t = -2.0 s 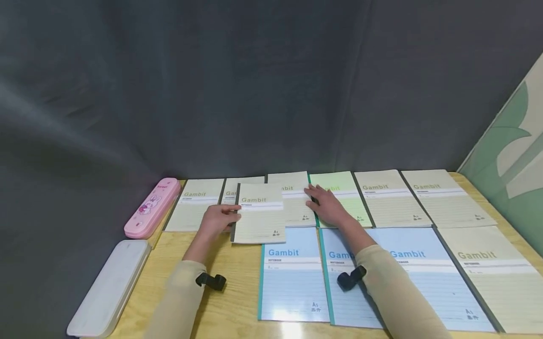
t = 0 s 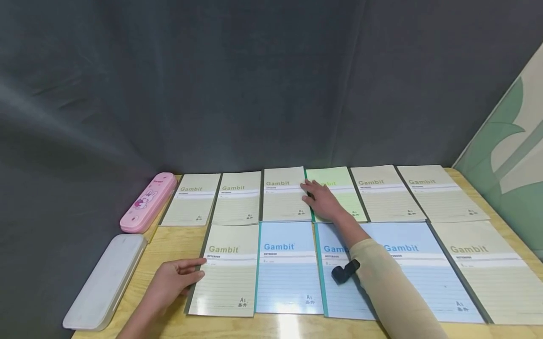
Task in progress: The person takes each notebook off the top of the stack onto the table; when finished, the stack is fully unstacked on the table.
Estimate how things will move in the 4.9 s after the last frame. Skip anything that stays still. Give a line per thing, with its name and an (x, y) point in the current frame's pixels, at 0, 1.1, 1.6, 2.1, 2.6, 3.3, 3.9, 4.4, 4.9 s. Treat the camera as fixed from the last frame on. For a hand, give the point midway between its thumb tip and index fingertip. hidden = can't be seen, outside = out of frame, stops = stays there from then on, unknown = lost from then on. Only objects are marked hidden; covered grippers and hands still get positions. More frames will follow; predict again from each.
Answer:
beige Gambit notebook: (286, 194) (286, 194) (286, 194) (286, 194) (286, 194) (285, 193) (283, 193) (259, 200) (239, 217)
left hand: (211, 266) (222, 246) (240, 223) (259, 206) (267, 197) (270, 188) (270, 190) (246, 198) (227, 215)

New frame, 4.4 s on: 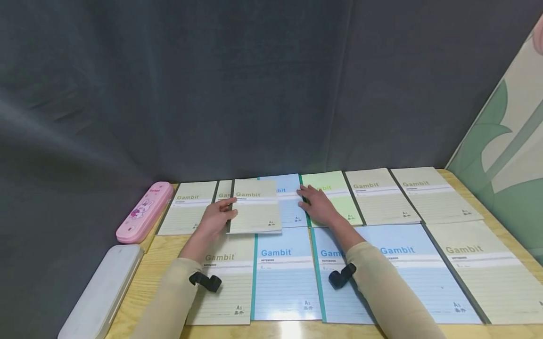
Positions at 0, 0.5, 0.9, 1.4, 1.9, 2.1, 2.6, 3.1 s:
beige Gambit notebook: (255, 205) (236, 223) (221, 239) (200, 258) (183, 268) (175, 271) (165, 277) (165, 277)
left hand: (243, 204) (224, 221) (207, 239) (187, 259) (168, 270) (161, 272) (151, 277) (154, 276)

